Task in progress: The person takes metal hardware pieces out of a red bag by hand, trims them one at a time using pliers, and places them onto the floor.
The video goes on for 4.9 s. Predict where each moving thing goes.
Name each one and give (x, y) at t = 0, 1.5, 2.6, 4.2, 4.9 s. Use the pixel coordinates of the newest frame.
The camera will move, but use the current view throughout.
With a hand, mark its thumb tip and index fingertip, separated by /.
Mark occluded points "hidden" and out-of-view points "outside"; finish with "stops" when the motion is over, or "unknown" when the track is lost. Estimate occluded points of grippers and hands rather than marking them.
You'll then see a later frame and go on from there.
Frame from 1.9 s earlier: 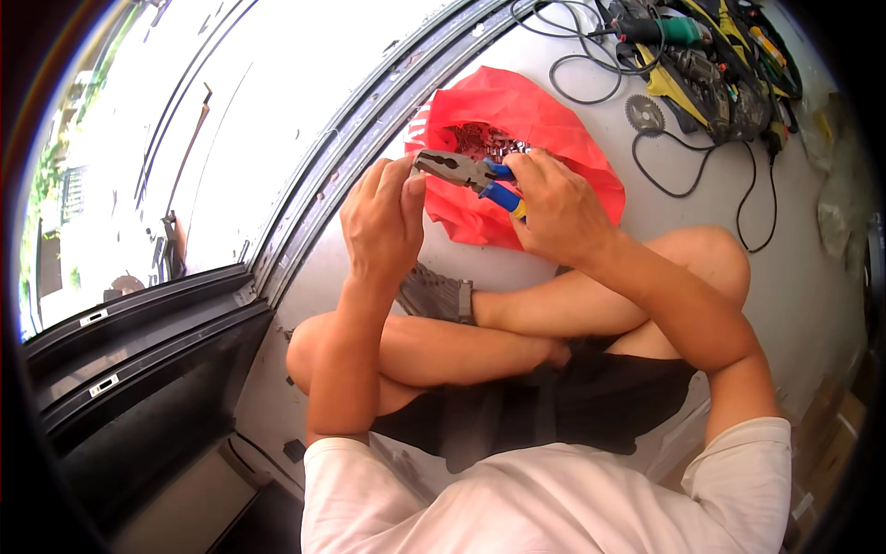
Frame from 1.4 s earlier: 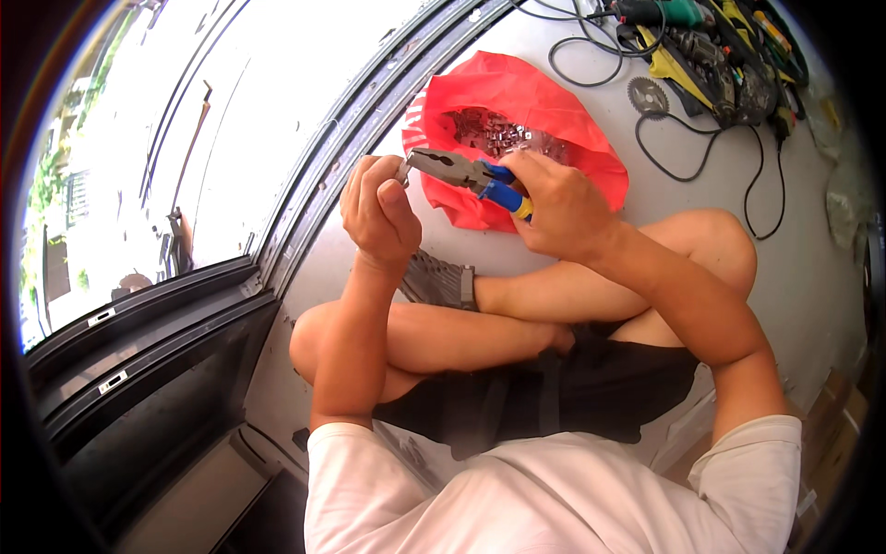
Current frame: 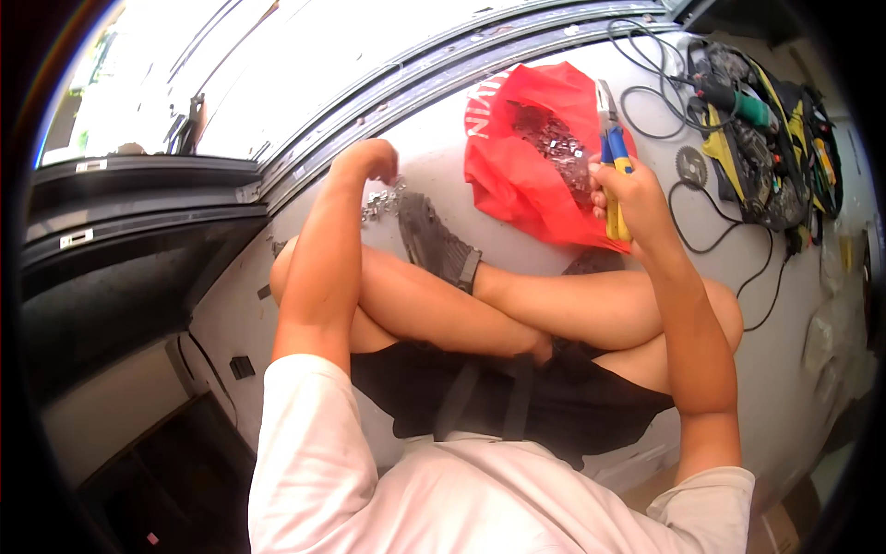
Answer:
blue and yellow handled pliers: (613, 150) (662, 114) (567, 158) (559, 158) (559, 162)
small metal clip: hidden (545, 88) (503, 113) (496, 119) (495, 130)
left hand: (385, 186)/(388, 178) (532, 90)/(533, 89) (479, 114)/(496, 110) (485, 113)/(478, 151) (486, 125)/(463, 151)
right hand: (593, 166)/(595, 166) (638, 147)/(626, 113) (565, 201)/(568, 173) (593, 201)/(584, 142) (603, 189)/(597, 151)

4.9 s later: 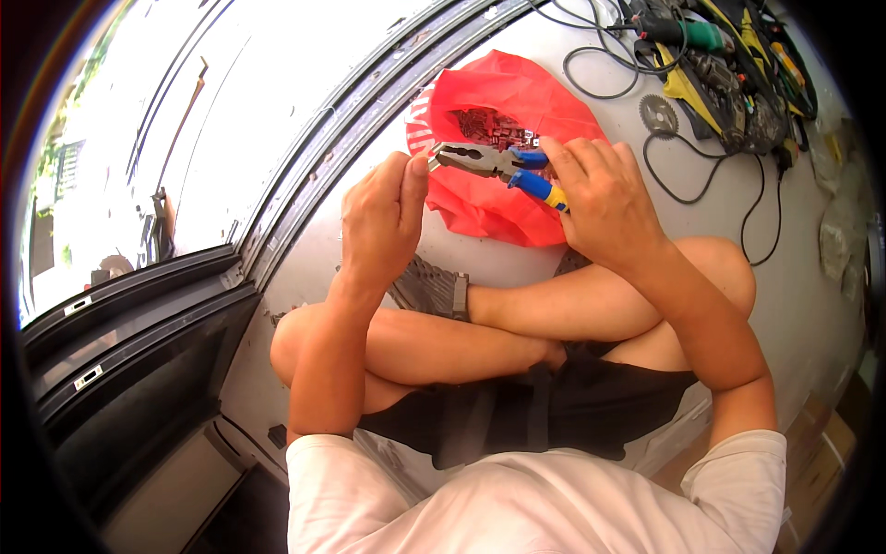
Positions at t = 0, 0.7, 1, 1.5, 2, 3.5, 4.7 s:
blue and yellow handled pliers: (514, 168) (511, 169) (515, 171) (513, 165) (503, 153) (494, 153) (500, 157)
small metal clip: (433, 159) (427, 168) (425, 168) (426, 159) (419, 151) (421, 145) (420, 141)
left hand: (422, 158)/(408, 192) (421, 170)/(401, 202) (419, 174)/(401, 202) (413, 163)/(404, 190) (410, 154)/(402, 181) (413, 134)/(411, 168) (404, 134)/(412, 169)
right hand: (570, 181)/(551, 143) (565, 183)/(547, 133) (567, 182)/(556, 143) (556, 176)/(546, 145) (552, 173)/(534, 127) (537, 181)/(524, 144) (536, 184)/(523, 142)

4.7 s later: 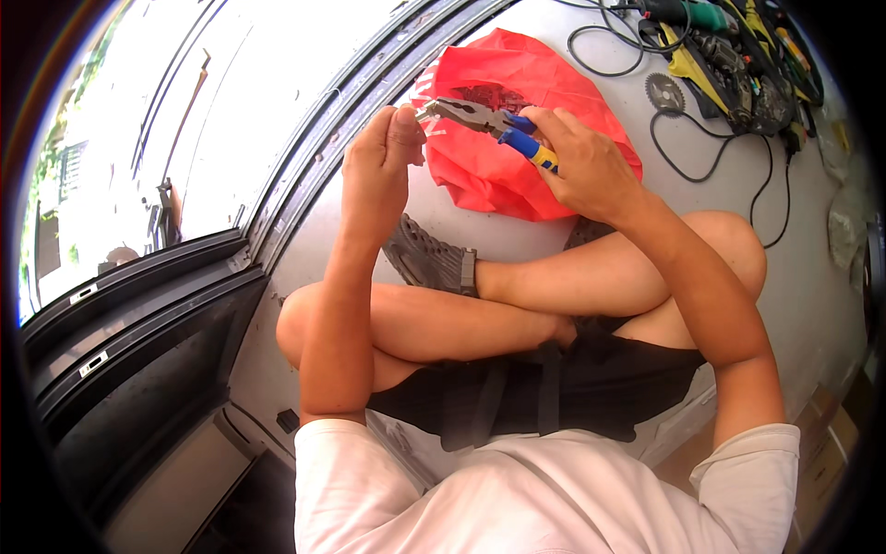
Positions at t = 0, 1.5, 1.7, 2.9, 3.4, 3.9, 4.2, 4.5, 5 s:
blue and yellow handled pliers: (505, 129) (502, 165) (506, 171) (509, 156) (515, 144) (506, 153) (507, 142) (500, 147) (495, 151)
small metal clip: (424, 112) (400, 102) (390, 96) (425, 127) (435, 122) (433, 121) (432, 118) (426, 121) (423, 125)
left hand: (407, 104)/(416, 141) (389, 111)/(401, 99) (391, 113)/(385, 98) (437, 139)/(420, 121) (427, 130)/(415, 120) (426, 123)/(434, 116) (422, 120)/(425, 113) (421, 127)/(426, 116) (417, 127)/(420, 116)
right hand: (542, 155)/(527, 113) (519, 210)/(519, 206) (529, 220)/(529, 215) (546, 196)/(531, 136) (558, 176)/(544, 124) (536, 188)/(527, 133) (534, 186)/(529, 127) (531, 186)/(519, 124) (528, 186)/(526, 146)

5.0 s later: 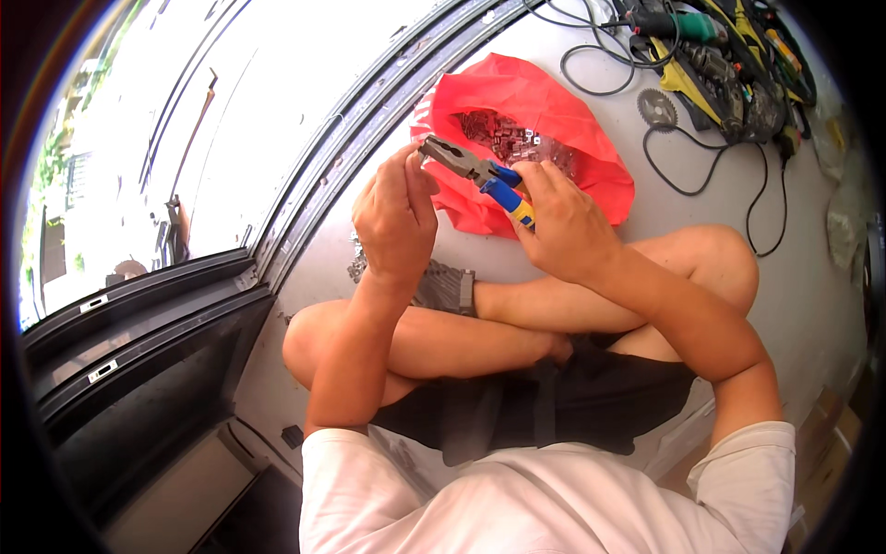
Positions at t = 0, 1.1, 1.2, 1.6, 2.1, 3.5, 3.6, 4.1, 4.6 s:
blue and yellow handled pliers: (490, 177) (502, 164) (503, 164) (560, 104) (521, 134) (543, 89) (548, 92) (526, 139) (516, 145)
small metal clip: (421, 155) (399, 145) (400, 143) (318, 138) hidden hidden hidden hidden hidden
small metal clip: hidden hidden hidden hidden hidden (487, 140) (490, 143) (460, 141) (437, 130)
left hand: (415, 157)/(418, 146) (376, 153)/(393, 139) (375, 152)/(395, 141) (306, 138)/(318, 139) (362, 220)/(365, 210) (482, 138)/(480, 140) (480, 136)/(479, 141) (440, 141)/(435, 142) (423, 140)/(424, 135)
right hand: (522, 209)/(519, 171) (513, 213)/(508, 203) (512, 213)/(502, 197) (563, 143)/(569, 130) (542, 166)/(545, 146) (560, 134)/(567, 125) (560, 142)/(565, 141) (537, 182)/(535, 175) (544, 183)/(537, 133)

